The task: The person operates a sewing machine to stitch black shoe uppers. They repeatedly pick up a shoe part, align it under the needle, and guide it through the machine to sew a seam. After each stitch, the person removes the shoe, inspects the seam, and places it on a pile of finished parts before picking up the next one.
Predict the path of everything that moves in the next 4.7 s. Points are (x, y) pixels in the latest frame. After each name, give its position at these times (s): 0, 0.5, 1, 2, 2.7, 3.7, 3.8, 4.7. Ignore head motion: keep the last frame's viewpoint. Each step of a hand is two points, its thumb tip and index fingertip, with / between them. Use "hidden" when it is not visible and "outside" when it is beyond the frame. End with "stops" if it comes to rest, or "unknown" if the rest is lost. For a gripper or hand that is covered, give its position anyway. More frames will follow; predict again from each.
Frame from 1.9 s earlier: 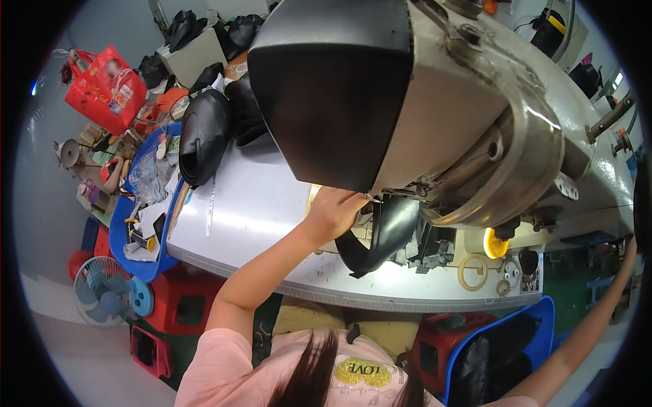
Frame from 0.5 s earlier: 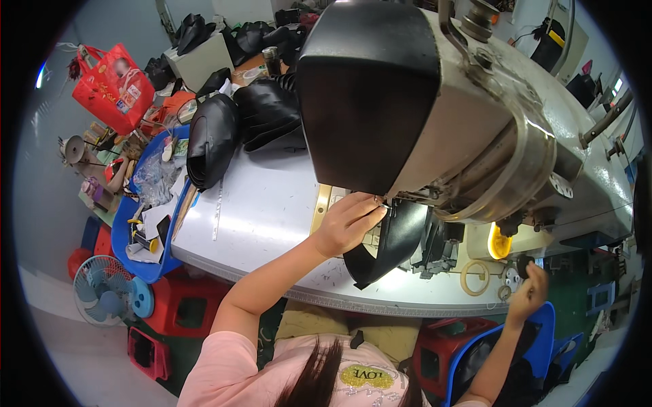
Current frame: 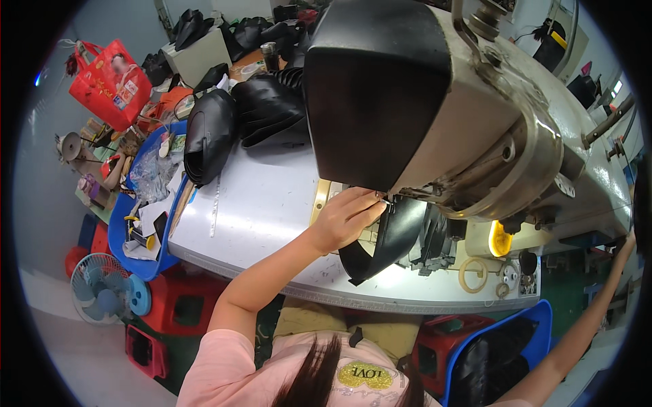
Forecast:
black leather shoe upper: (389, 240) (389, 236) (316, 255) (281, 192) stops
black leather shoe upper: (210, 134) (210, 134) (210, 134) (210, 134) (205, 152) (333, 249) (344, 256) (348, 256)
black leather strap: hidden hidden hidden hidden hidden (379, 300) (358, 298) (357, 288)
yellow-handled thread snips: hidden hidden (427, 262) (418, 244) (411, 232) (399, 305) (381, 303) (376, 299)
left hand: (374, 214)/(380, 206) (373, 210)/(377, 204) (317, 229)/(321, 218) (252, 167)/(256, 152) (181, 158)/(185, 160) (299, 261)/(307, 262) (324, 269)/(340, 276) (354, 278)/(356, 277)
right hand: (620, 238)/(619, 243) (611, 263)/(612, 261) (427, 266)/(434, 246) (399, 240)/(415, 232) (414, 237)/(420, 232) (381, 296)/(382, 301) (362, 297)/(366, 303) (363, 293)/(366, 301)

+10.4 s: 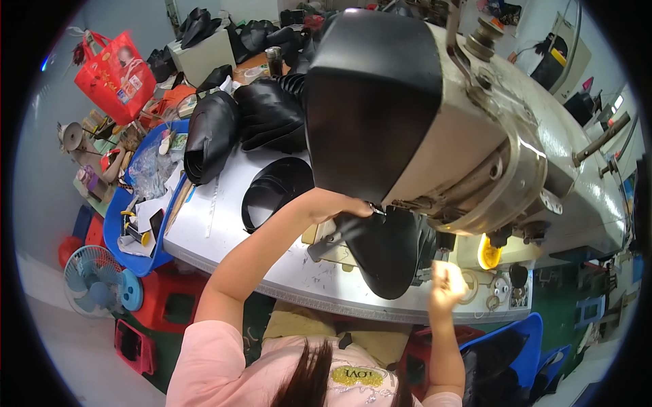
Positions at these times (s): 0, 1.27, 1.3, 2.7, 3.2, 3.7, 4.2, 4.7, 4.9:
black leather shoe upper: hidden (343, 266) (344, 268) (328, 253) (345, 259) (355, 262) stops
black leather strap: hidden (319, 294) (321, 295) (321, 280) (328, 285) (339, 286) (354, 282) stops
yellow-handled thread snips: hidden (414, 282) (413, 281) (371, 296) (390, 288) (400, 283) stops
right hand: (439, 272)/(440, 266) (391, 272)/(407, 280) (391, 268)/(407, 277) (348, 293)/(354, 294) (359, 300)/(362, 274) (363, 294)/(367, 271) stops

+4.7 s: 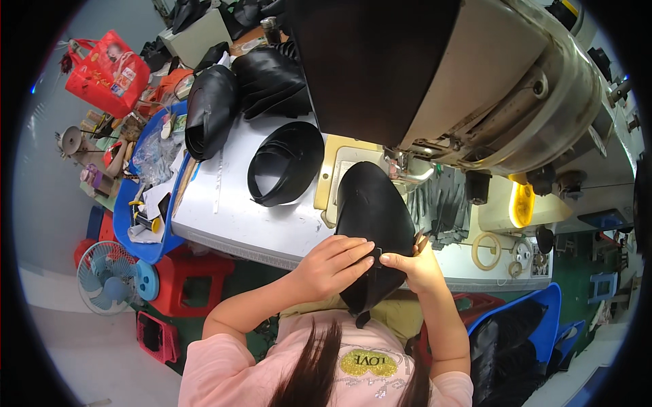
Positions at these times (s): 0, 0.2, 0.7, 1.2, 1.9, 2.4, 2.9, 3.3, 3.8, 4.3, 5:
black leather shoe upper: (374, 226) (372, 227) (375, 234) (376, 220) (394, 212) (395, 213) (401, 204) (401, 205) (402, 204) (402, 206) (401, 210)
yellow-handled thread snips: (421, 242) (419, 244) (430, 246) (425, 240) (440, 209) (441, 202) (451, 218) hidden hidden hidden hidden
left hand: (356, 268)/(368, 259) (356, 270)/(369, 260) (323, 237)/(338, 223) (354, 280)/(360, 265) (374, 189)/(387, 183) (382, 184)/(389, 176) (378, 162)/(384, 164) (374, 162)/(380, 165) (374, 166)/(382, 165) (376, 164)/(384, 163) (376, 179)/(391, 176)
right hand: (382, 257)/(384, 235) (381, 259)/(382, 237) (403, 265)/(397, 229) (386, 254)/(389, 224) (411, 211)/(415, 206) (418, 199)/(424, 197) (433, 216)/(438, 202) unknown

